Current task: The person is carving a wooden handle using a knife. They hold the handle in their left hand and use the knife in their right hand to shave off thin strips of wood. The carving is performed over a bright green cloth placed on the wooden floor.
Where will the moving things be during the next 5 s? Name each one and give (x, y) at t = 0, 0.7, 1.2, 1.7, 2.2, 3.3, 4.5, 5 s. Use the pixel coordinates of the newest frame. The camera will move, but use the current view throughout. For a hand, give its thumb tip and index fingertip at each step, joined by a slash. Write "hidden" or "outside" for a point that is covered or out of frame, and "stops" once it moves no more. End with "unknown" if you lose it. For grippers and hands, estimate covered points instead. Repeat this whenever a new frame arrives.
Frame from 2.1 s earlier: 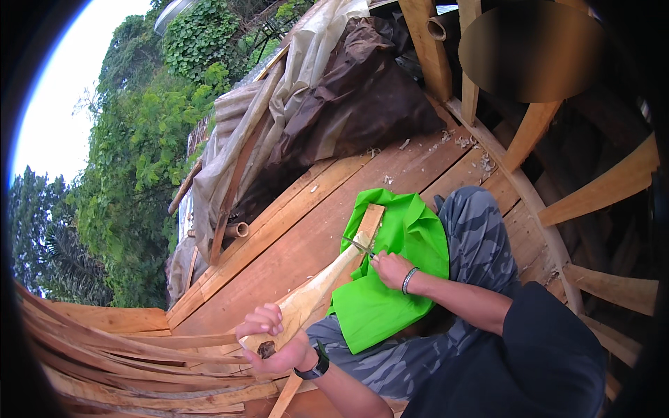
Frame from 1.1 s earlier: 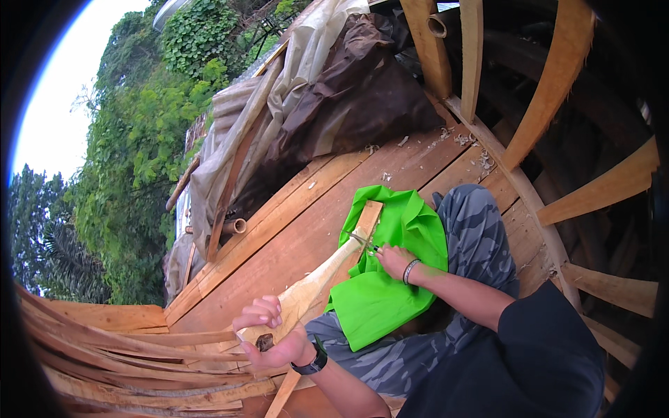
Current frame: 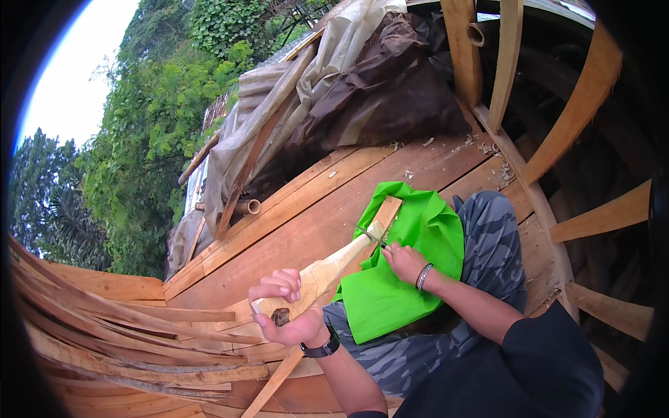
pale carved wooden handle: (317, 277) (322, 269) (312, 274) (308, 276) (313, 274) (326, 268) (325, 266) (320, 270)
carving knife: (378, 242) (395, 240) (377, 255) (386, 245) (389, 242) (388, 239) (384, 241) (364, 248)
left hand: (254, 317)/(282, 296) (254, 309)/(280, 289) (258, 308)/(281, 289) (254, 304)/(280, 286) (256, 306)/(281, 288) (250, 302)/(277, 286) stops

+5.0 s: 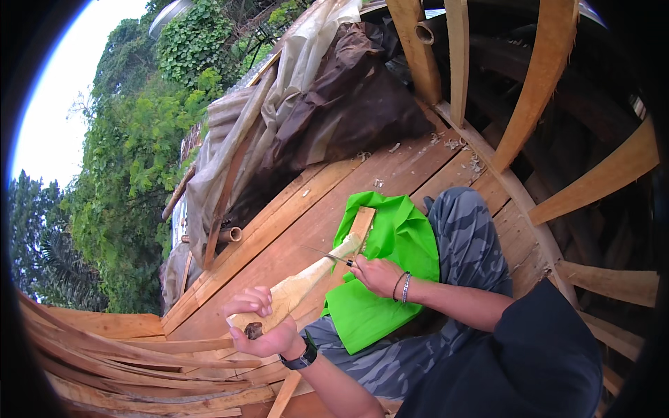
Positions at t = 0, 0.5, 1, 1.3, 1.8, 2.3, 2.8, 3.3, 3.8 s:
pale carved wooden handle: (292, 289) (291, 290) (296, 286) (294, 288) (302, 278) (297, 280) (290, 289) (293, 281) (297, 290)
carving knife: (343, 261) (359, 253) (336, 265) (338, 270) (369, 248) (363, 248) (336, 263) (365, 245) (365, 251)
right hand: (356, 270)/(366, 268) (363, 267)/(372, 261) (354, 274)/(364, 272) (354, 277)/(366, 274) (367, 262)/(376, 259) (367, 256)/(377, 258) (354, 269)/(363, 265) (370, 256)/(380, 255) (373, 260)/(380, 257)

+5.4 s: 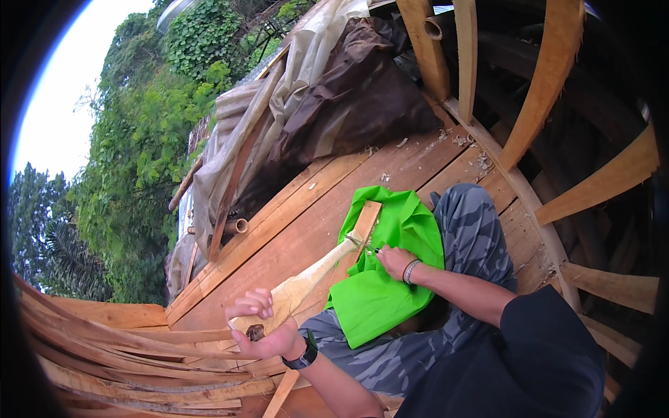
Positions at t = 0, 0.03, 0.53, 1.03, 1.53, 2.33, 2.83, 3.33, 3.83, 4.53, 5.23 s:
carving knife: (369, 248) (369, 248) (357, 255) (343, 265) (369, 248) (367, 245) (359, 252) (367, 250) (348, 265) (339, 268) (346, 261)
right hand: (371, 259)/(383, 256) (372, 260)/(383, 258) (365, 267)/(374, 264) (358, 274)/(369, 270) (371, 262)/(380, 258) (373, 253)/(382, 254) (368, 261)/(377, 259) (371, 263)/(379, 259) (366, 275)/(374, 269) (356, 283)/(365, 275) (361, 277)/(370, 270)

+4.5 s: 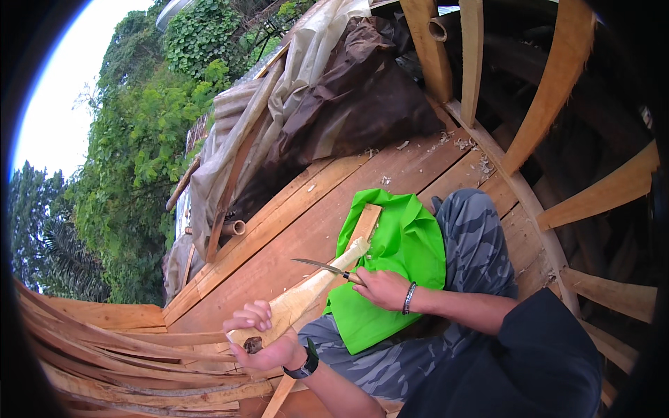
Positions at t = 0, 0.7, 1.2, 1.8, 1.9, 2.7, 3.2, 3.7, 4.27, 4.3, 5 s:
pale carved wooden handle: (297, 299) (302, 294) (299, 295) (317, 294) (321, 295) (317, 297) (305, 304) (312, 291) (313, 295) (308, 300) (313, 295)
carving knife: (340, 273) (347, 265) (357, 257) (368, 246) (365, 249) (367, 251) (360, 255) (369, 244) (365, 246) (360, 254) (366, 247)
left hand: (230, 346)/(250, 328) (244, 347)/(263, 328) (246, 348)/(266, 331) (273, 368)/(289, 345) (280, 369)/(296, 342) (280, 362)/(296, 340) (260, 363)/(276, 346) (259, 356)/(278, 338) (265, 358)/(282, 339) stops
right hand: (357, 289)/(366, 280) (362, 282)/(371, 275) (363, 277)/(372, 270) (362, 271)/(373, 269) (365, 264)/(376, 264) (370, 259)/(377, 257) (364, 265)/(372, 261) (371, 259)/(378, 255) (370, 260)/(378, 257) stops

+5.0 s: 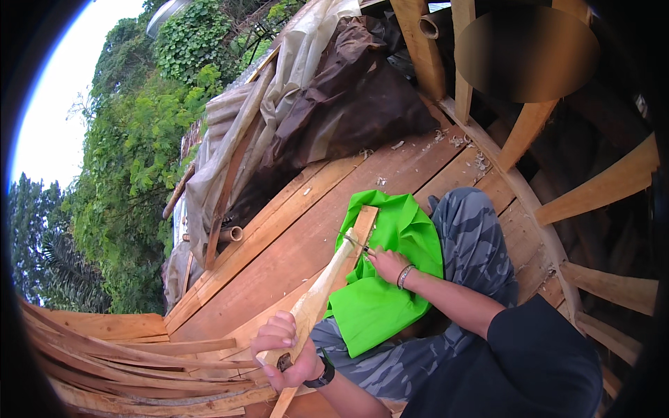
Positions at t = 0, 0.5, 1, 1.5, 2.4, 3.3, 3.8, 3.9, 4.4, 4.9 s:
carving knife: (364, 248) (362, 242) (350, 259) (350, 251) (338, 266) (366, 250) (354, 254) (364, 247) stops
left hand: (266, 365)/(283, 347) (277, 366)/(293, 345) (267, 366)/(284, 347) (253, 364)/(270, 345) (263, 360)/(281, 343) (257, 359)/(274, 339) (255, 359)/(273, 340) (257, 352)/(276, 334) (252, 357)/(272, 340) (253, 356)/(272, 339)

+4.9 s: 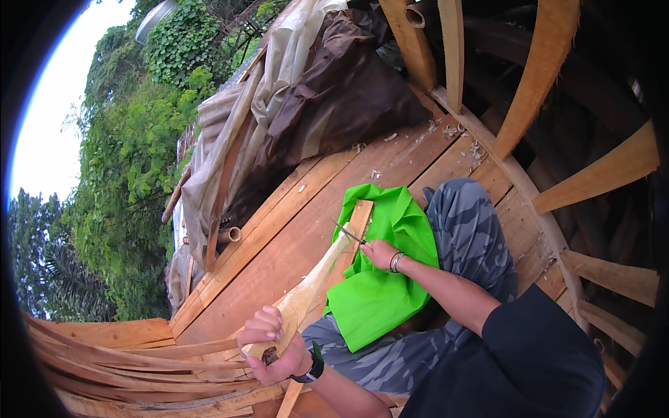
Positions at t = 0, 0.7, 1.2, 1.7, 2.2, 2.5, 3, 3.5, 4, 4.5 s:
pale carved wooden handle: (300, 297) (290, 307) (302, 295) (304, 297) (300, 301) (303, 295) (301, 297) (303, 293) (301, 297) (299, 298)
carving knife: (358, 239) (334, 268) (354, 244) (358, 245) (330, 274) (345, 257) (334, 267) (350, 249) (360, 245) (349, 261)
left hand: (249, 358)/(268, 341) (240, 361)/(257, 344) (243, 360)/(261, 344) (247, 362)/(265, 343) (247, 367)/(263, 347) (247, 365)/(264, 345) (247, 373)/(261, 353) (245, 364)/(262, 346) stops
right hand: (360, 247)/(370, 255) (352, 270)/(363, 267) (356, 259)/(365, 256) (354, 263)/(364, 260) (351, 276)/(361, 271) (357, 274)/(365, 268) (349, 278)/(358, 274) (354, 267)/(364, 263) (363, 262)/(376, 260) (361, 279)/(372, 272)

